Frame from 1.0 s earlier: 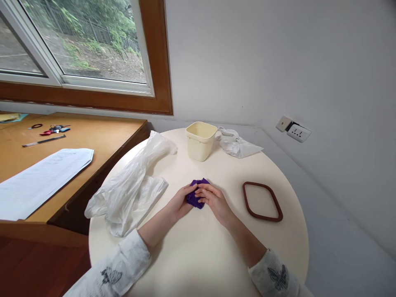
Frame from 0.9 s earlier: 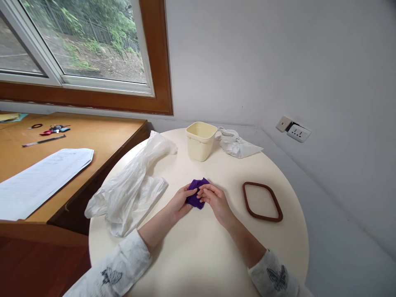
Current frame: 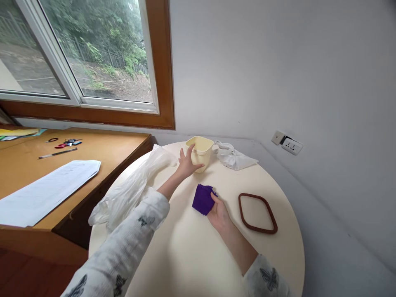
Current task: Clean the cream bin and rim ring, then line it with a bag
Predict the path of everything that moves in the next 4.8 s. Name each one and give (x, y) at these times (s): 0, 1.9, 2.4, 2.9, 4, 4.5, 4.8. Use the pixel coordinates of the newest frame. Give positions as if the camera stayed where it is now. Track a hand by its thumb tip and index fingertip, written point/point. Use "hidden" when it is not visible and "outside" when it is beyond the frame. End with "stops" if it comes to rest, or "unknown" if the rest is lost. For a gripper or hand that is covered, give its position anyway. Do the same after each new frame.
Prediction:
purple cloth: (204, 200) (194, 189) (193, 203) hidden (198, 196) (197, 206) (196, 213)
cream plastic bin: (200, 154) hidden (206, 199) (202, 198) (204, 200) (208, 206) (207, 205)
right hand: (211, 193)/(206, 189) (205, 194)/(202, 188) (194, 199)/(203, 197) unknown

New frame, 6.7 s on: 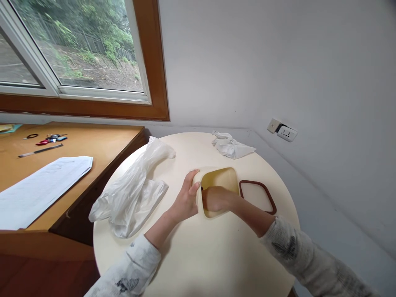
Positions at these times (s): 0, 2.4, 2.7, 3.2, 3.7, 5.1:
purple cloth: hidden (197, 181) (204, 194) (195, 189) (184, 179) (201, 194)
cream plastic bin: (215, 191) (205, 183) (206, 182) (204, 177) hidden (206, 177)
left hand: (211, 207)/(201, 183) (201, 198)/(190, 169) (201, 196)/(191, 166) (199, 192)/(185, 164) unknown
right hand: (204, 204)/(204, 206) (199, 193)/(196, 194) (212, 205)/(199, 201) (201, 196)/(190, 190) (184, 184)/(179, 187) (207, 201)/(204, 206)

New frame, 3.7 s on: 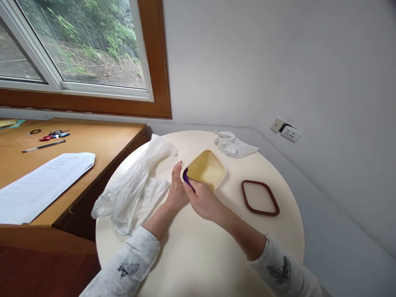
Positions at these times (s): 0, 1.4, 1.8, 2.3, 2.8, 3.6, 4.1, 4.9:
purple cloth: (188, 178) (205, 194) (200, 189) (190, 169) (201, 189) (206, 181) (205, 184) (185, 155)
cream plastic bin: hidden (209, 176) (209, 176) (204, 170) (207, 175) (207, 176) (205, 172) (200, 169)
right hand: (188, 183)/(183, 186) (211, 201)/(208, 206) (201, 199)/(198, 195) (183, 169)/(180, 175) (203, 193)/(204, 199) (215, 191)/(211, 192) (209, 182)/(204, 191) (189, 161)/(178, 150)

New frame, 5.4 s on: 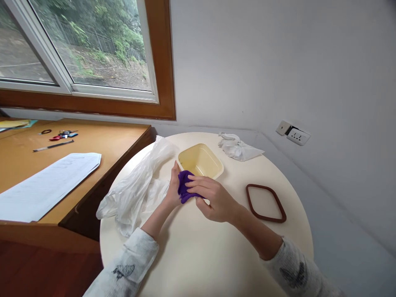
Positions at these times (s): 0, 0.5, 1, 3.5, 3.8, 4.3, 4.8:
purple cloth: (188, 186) (218, 175) (224, 163) (219, 158) (242, 178) (250, 184) (248, 185)
cream plastic bin: (202, 172) (200, 172) (199, 172) (200, 172) (201, 169) (202, 159) (201, 157)
right hand: (198, 197)/(185, 196) (227, 177)/(222, 187) (230, 160)/(223, 164) (224, 150)/(216, 147) (248, 176)/(250, 177) (252, 181)/(252, 178) (251, 186)/(246, 181)

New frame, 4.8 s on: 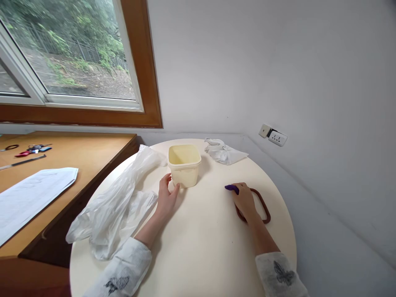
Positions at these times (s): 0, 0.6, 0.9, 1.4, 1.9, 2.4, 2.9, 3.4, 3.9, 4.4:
purple cloth: (233, 189) (221, 195) (206, 200) (214, 192) (201, 198) (208, 195) (202, 197) (208, 195) (202, 201) (206, 198)
brown rim ring: (252, 205) (244, 204) (226, 207) (210, 212) (212, 215) (206, 217) (196, 214) (192, 204) (190, 217) (188, 206)
left hand: (178, 183)/(172, 174) (181, 187)/(183, 184) (195, 199)/(199, 199) (197, 201)/(199, 200) (196, 202)/(199, 196) (194, 200)/(194, 198) (188, 193)/(186, 202) (180, 191)/(179, 201) (184, 192)/(182, 202) (177, 190)/(178, 197)
right hand: (236, 190)/(231, 185) (223, 198)/(219, 193) (206, 204)/(203, 198) (213, 191)/(209, 187) (210, 202)/(197, 187) (213, 201)/(207, 183) (207, 203)/(202, 186) (212, 201)/(208, 185) (207, 206)/(199, 190) (205, 204)/(203, 189)

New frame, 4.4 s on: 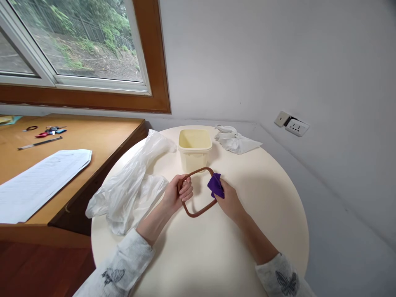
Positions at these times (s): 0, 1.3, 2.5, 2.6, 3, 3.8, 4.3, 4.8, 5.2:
purple cloth: (216, 186) (213, 190) (222, 198) (227, 192) (229, 190) (227, 194) (225, 192) (230, 186) (244, 179)
brown rim ring: (198, 192) (197, 198) (193, 183) (194, 184) (193, 186) (193, 189) stops
left hand: (187, 176)/(188, 183) (187, 175)/(188, 183) (177, 170)/(180, 177) (178, 171)/(181, 178) (180, 172)/(181, 179) (182, 174)/(182, 180) stops
right hand: (215, 191)/(213, 177) (212, 194)/(207, 183) (223, 196)/(219, 200) (227, 190)/(223, 195) (232, 188)/(226, 183) (231, 188)/(229, 183) (227, 189)/(226, 187) (230, 189)/(229, 185) (244, 182)/(242, 178)

